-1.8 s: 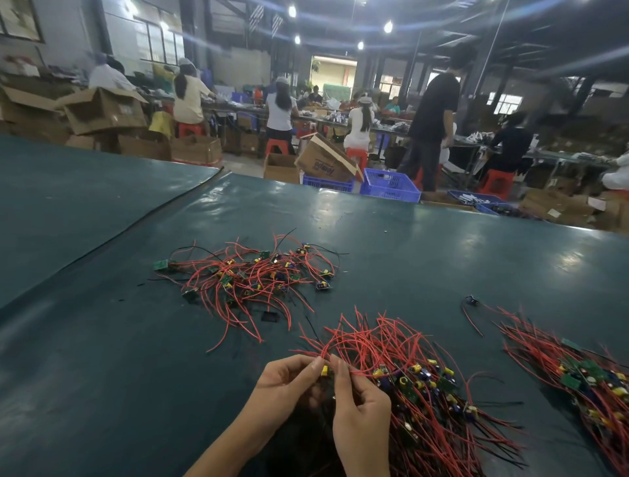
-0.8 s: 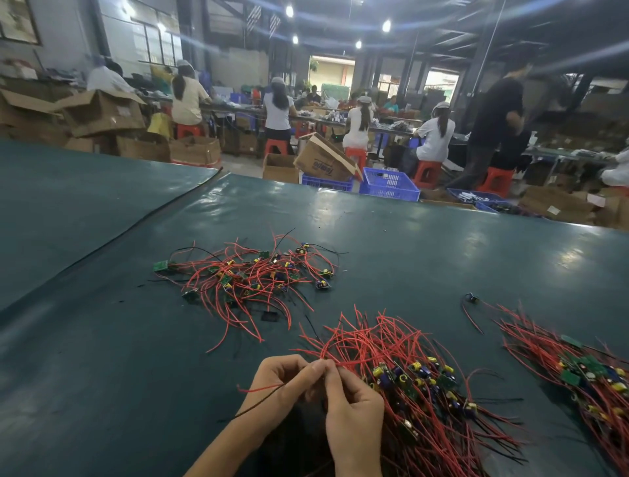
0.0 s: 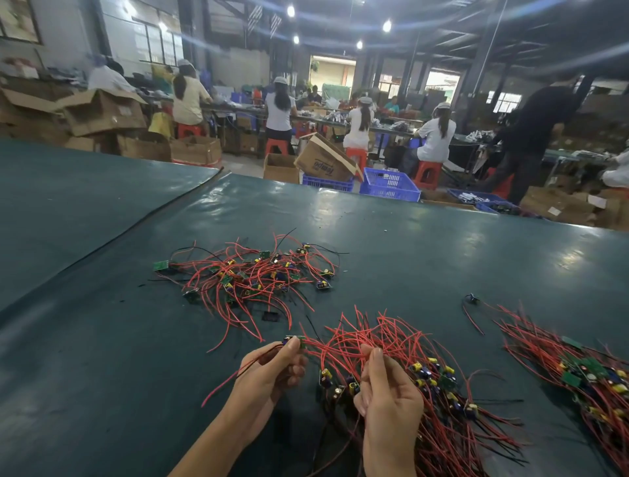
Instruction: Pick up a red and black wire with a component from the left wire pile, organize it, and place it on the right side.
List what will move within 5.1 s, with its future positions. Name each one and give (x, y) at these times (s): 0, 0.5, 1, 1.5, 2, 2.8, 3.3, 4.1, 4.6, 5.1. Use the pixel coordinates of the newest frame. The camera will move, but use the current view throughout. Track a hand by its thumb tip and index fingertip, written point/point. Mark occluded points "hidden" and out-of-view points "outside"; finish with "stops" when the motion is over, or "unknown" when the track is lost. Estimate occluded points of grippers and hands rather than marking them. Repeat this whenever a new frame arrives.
small circuit board with red and black wires: (293, 341) (308, 372) (330, 381) (330, 372) (312, 362) (299, 354) (315, 373) hidden hidden hidden
left hand: (302, 346)/(308, 356) (317, 350)/(312, 383) (332, 376)/(324, 399) (330, 353)/(320, 396) (310, 349)/(307, 381) (304, 343)/(297, 381) (321, 359)/(310, 402) (292, 305)/(291, 297) (287, 282)/(290, 278) (283, 312)/(279, 301)
right hand: (373, 353)/(356, 348) (347, 354)/(317, 356) (332, 359)/(321, 367) (338, 359)/(332, 369) (393, 347)/(387, 353) (383, 346)/(368, 362) (328, 359)/(297, 418) (389, 359)/(345, 355) (364, 354)/(329, 356) (365, 353)/(329, 356)

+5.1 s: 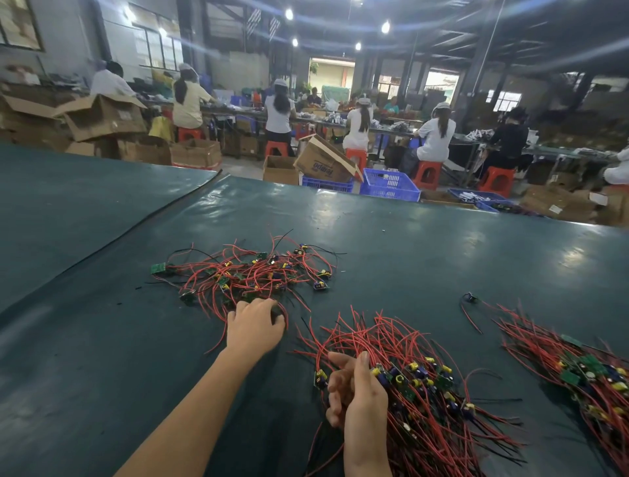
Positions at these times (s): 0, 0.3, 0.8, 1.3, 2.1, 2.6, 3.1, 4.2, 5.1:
small circuit board with red and black wires: hidden hidden hidden (261, 305) (276, 311) (299, 323) (289, 344) (330, 402) (342, 342)
left hand: (280, 313)/(276, 302) (284, 318)/(280, 322) (269, 300)/(274, 298) (253, 237)/(267, 230) (259, 254)/(275, 256) (274, 295)/(279, 304) (280, 317)/(256, 276) (289, 335)/(286, 327) (327, 326)/(342, 325)
right hand: (359, 354)/(324, 357) (358, 353)/(323, 358) (350, 353)/(324, 361) (338, 357)/(318, 367) (321, 360)/(328, 344) (309, 371)/(323, 341) (322, 370)/(323, 351) (406, 355)/(382, 395) (448, 295)/(427, 344)

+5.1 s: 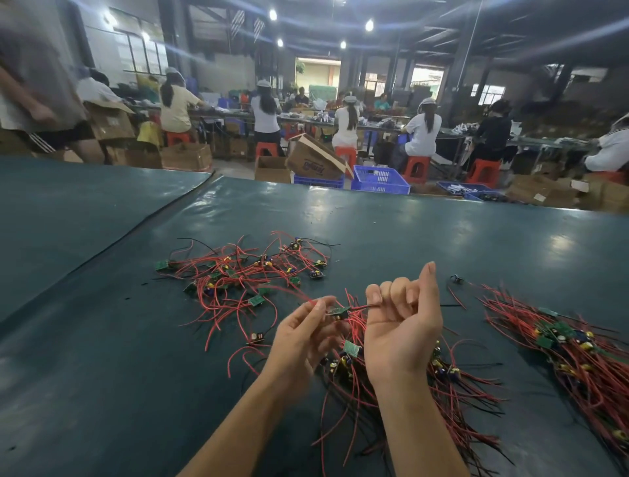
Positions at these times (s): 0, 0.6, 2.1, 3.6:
small circuit board with red and black wires: (338, 313) (331, 327) (321, 335) (310, 323)
left hand: (324, 302)/(338, 302) (318, 325)/(322, 320) (331, 338)/(334, 336) (308, 326)/(314, 324)
right hand: (425, 263)/(409, 305) (336, 323)/(320, 338) (331, 331)/(315, 344) (379, 315)/(364, 314)

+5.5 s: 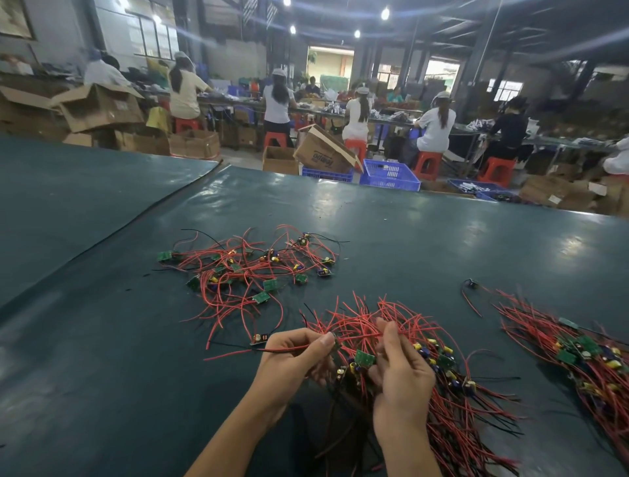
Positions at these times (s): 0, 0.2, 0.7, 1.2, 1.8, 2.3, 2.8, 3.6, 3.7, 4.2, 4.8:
small circuit board with red and black wires: (331, 339) (333, 338) (338, 342) (338, 336) (384, 355) hidden hidden hidden hidden hidden hidden
small circuit board with red and black wires: hidden hidden hidden hidden hidden (310, 354) (308, 350) (318, 339) (324, 337) (328, 336) (329, 339)
left hand: (361, 329)/(358, 350) (335, 335)/(337, 352) (342, 344)/(339, 359) (350, 345)/(352, 328) (331, 359)/(321, 333) (292, 326)/(295, 307) (284, 319)/(287, 302) (296, 319)/(286, 312) (306, 323)/(300, 312) (325, 335)/(326, 333) (324, 336)/(331, 339)
right hand: (386, 325)/(375, 322) (411, 322)/(397, 320) (389, 324)/(370, 326) (342, 330)/(334, 330) (368, 341)/(378, 325) (338, 344)/(336, 332) (290, 362)/(284, 379) (334, 337)/(330, 336) (341, 337)/(335, 338) (347, 338)/(354, 336) (337, 338)/(332, 333)

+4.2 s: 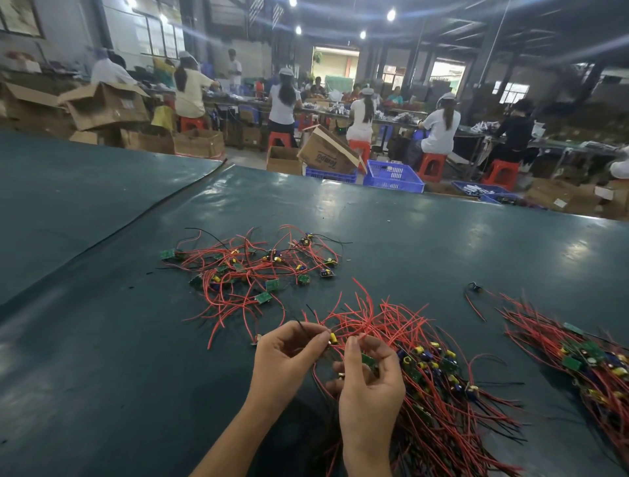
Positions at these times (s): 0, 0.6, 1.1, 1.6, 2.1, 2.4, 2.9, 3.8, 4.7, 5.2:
small circuit board with red and black wires: (330, 338) (331, 341) (328, 345) (340, 343) (343, 345) (346, 350) (328, 345) (322, 347) (315, 332) (336, 365)
left hand: (327, 337)/(328, 335) (326, 338)/(333, 341) (313, 334)/(306, 335) (339, 344)/(343, 360) (344, 344)/(349, 366) (346, 343)/(339, 375) (333, 335)/(331, 365) (333, 337)/(320, 367) (311, 320)/(324, 350) (340, 339)/(332, 376)
right hand: (349, 340)/(356, 339) (339, 340)/(335, 335) (347, 341)/(332, 345) (347, 339)/(336, 336) (348, 337)/(334, 337) (357, 330)/(350, 336) (381, 326)/(371, 334) (408, 327)/(396, 320) (375, 324)/(341, 331) (333, 345)/(326, 351)

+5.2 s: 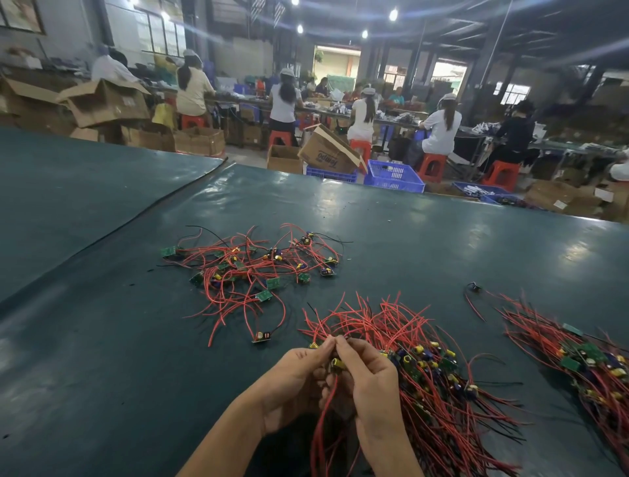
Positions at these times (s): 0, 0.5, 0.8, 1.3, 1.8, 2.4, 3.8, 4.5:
small circuit board with red and black wires: (336, 363) (340, 350) (329, 344) (334, 343) (331, 342) (317, 341) (301, 320) (331, 351)
left hand: (340, 337)/(332, 374) (361, 360)/(353, 372) (344, 341)/(348, 360) (340, 335)/(351, 360) (347, 334)/(352, 366) (324, 327)/(324, 362) (298, 319)/(299, 313) (331, 348)/(341, 338)
right hand: (334, 343)/(326, 349) (349, 333)/(341, 353) (344, 334)/(337, 337) (403, 324)/(403, 340) (346, 331)/(329, 334) (372, 331)/(352, 349) (377, 336)/(351, 346) (341, 338)/(334, 341)

